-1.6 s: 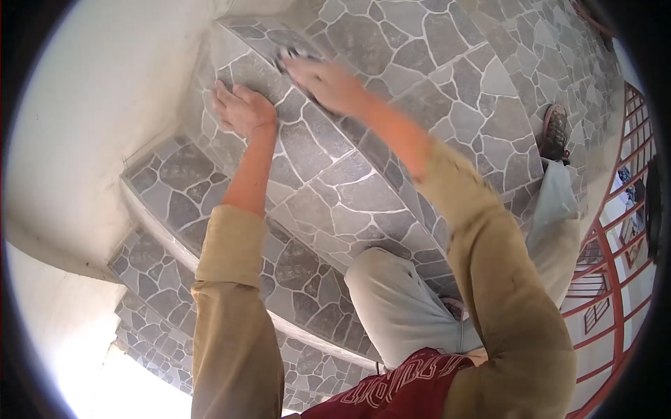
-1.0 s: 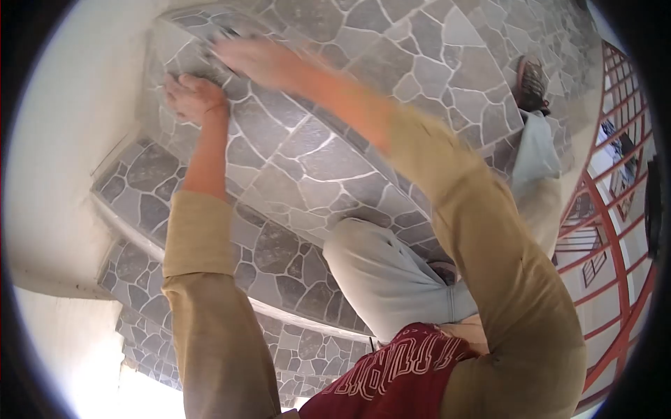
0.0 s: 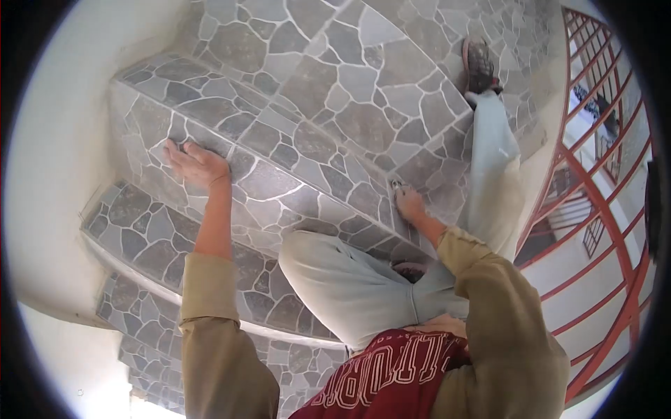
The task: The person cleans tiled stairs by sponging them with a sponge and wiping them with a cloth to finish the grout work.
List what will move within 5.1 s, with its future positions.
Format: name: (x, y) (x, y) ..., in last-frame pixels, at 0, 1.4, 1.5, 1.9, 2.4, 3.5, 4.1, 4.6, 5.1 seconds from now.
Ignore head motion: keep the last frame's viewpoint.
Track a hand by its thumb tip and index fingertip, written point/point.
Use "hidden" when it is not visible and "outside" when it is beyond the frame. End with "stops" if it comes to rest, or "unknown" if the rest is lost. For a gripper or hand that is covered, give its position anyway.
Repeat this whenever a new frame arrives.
zebra-striped cloth: (398, 189) (384, 176) (366, 164) (288, 133) (336, 143) hidden (448, 234) (422, 214) (432, 226)
right hand: (385, 181)/(383, 176) (383, 173)/(378, 166) (359, 165)/(355, 157) (278, 147)/(266, 138) (369, 146)/(364, 124) (442, 255)/(445, 244) (440, 231)/(439, 227) (418, 222)/(418, 213) (408, 247)/(408, 229)

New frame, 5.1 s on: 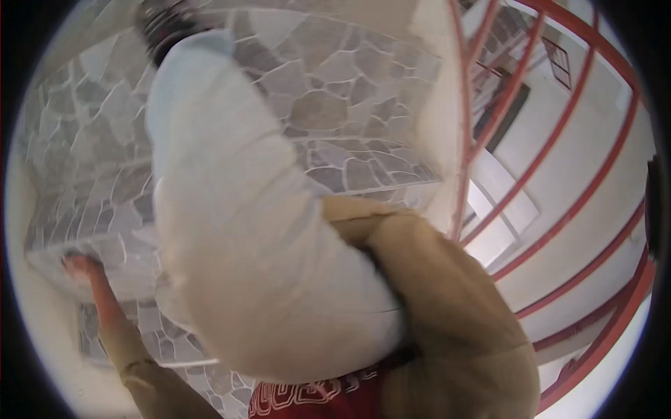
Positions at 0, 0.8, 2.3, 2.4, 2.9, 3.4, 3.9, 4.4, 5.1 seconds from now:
zebra-striped cloth: (321, 156) (349, 171) (361, 152) hidden hidden hidden hidden hidden hidden
left hand: (78, 254)/(67, 256) (71, 252)/(64, 255) (84, 247)/(72, 250) (80, 252)/(70, 255) (77, 256)/(68, 265) (96, 229)/(84, 228) (214, 325)/(220, 278) unknown
right hand: (285, 207)/(273, 186) (336, 195)/(328, 181) (349, 168)/(343, 158) (274, 182)/(267, 173) (438, 164)/(432, 156) (490, 136)/(489, 132) unknown

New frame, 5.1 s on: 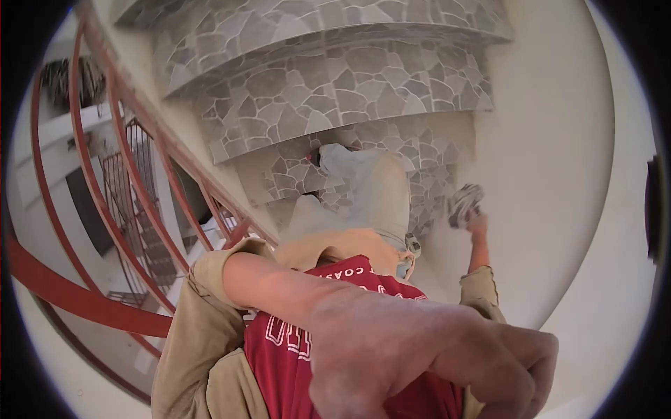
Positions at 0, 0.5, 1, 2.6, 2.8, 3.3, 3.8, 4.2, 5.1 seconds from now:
zebra-striped cloth: (464, 205) (428, 259) (454, 254) (306, 131) (329, 127) (320, 136) (236, 155) (225, 155) (293, 134)
left hand: outside outside (348, 336)/(367, 326) (305, 134)/(300, 140) (316, 130)/(309, 136) (314, 137)/(305, 139) (235, 154)/(227, 160) (230, 156)/(223, 161) (289, 136)/(284, 136)
right hand: (466, 212)/(468, 213) (429, 260)/(429, 263) (458, 253)/(455, 252) (308, 41)/(292, 26) stops

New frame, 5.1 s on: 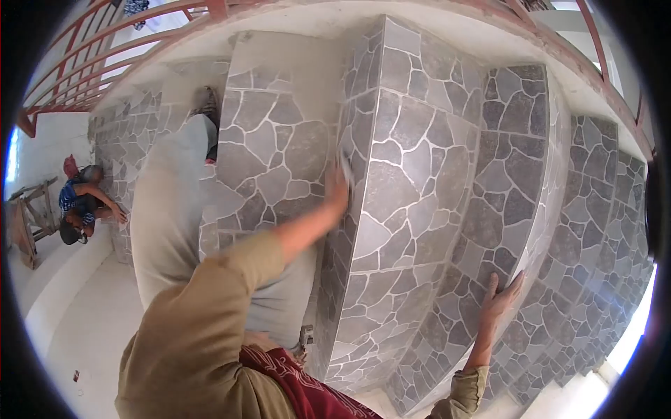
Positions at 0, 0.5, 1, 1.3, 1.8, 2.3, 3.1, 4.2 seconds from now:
zebra-striped cloth: (345, 170) (348, 182) (362, 121) (344, 176) (364, 89) (352, 220) (359, 316) (328, 371)
left hand: (346, 164)/(343, 151) (346, 174)/(345, 165) (356, 124)/(353, 118) (342, 173)/(338, 161) (367, 117)/(365, 108) (358, 204)/(353, 197) (349, 306)/(364, 283) (437, 380)/(452, 380)
right hand: (497, 276)/(524, 271) (496, 277)/(523, 274) (496, 276)/(523, 273) (495, 278)/(523, 274) (496, 277)/(524, 273) (499, 279)/(525, 277) (461, 293)/(482, 278) (328, 376)/(333, 358)

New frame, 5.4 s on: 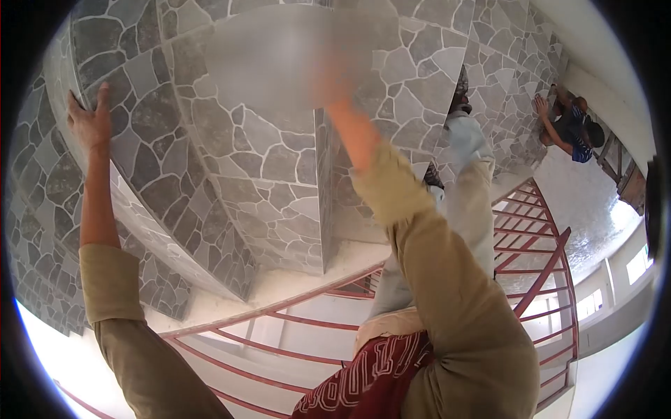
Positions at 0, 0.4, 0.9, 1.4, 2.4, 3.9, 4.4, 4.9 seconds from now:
zebra-striped cloth: hidden (317, 153) (326, 152) hidden hidden (323, 134) (326, 163) hidden
right hand: (326, 47)/(329, 42) (307, 141)/(315, 122) (306, 141)/(321, 118) unknown

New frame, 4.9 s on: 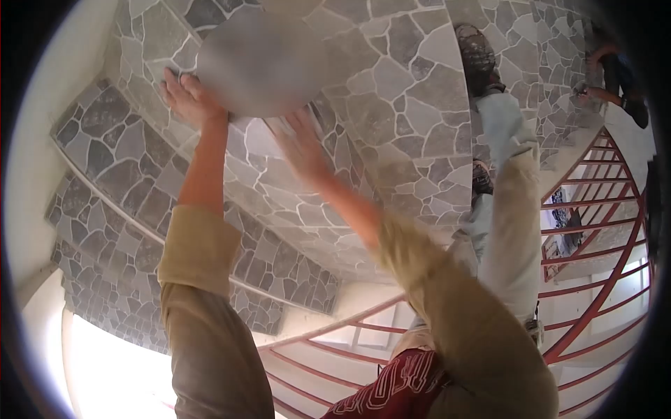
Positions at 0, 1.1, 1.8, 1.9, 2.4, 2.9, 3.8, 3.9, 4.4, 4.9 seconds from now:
zebra-striped cloth: hidden (342, 140) (372, 193) (365, 184) (370, 192) outside outside outside (242, 8) outside
left hand: (184, 75)/(166, 69) (185, 79)/(169, 69) (185, 77)/(167, 70) (184, 76)/(167, 70) (183, 79)/(165, 75) (183, 77)/(163, 71) (158, 58)/(141, 61) (157, 57)/(140, 61) (156, 60)/(139, 62) (154, 68)/(135, 73)
right hand: (274, 127)/(276, 96) (344, 147)/(342, 139) (364, 193)/(366, 183) (363, 192)/(366, 186) (365, 194)/(371, 186) (196, 9)/outside outside outside (242, 25)/(244, 13) unknown

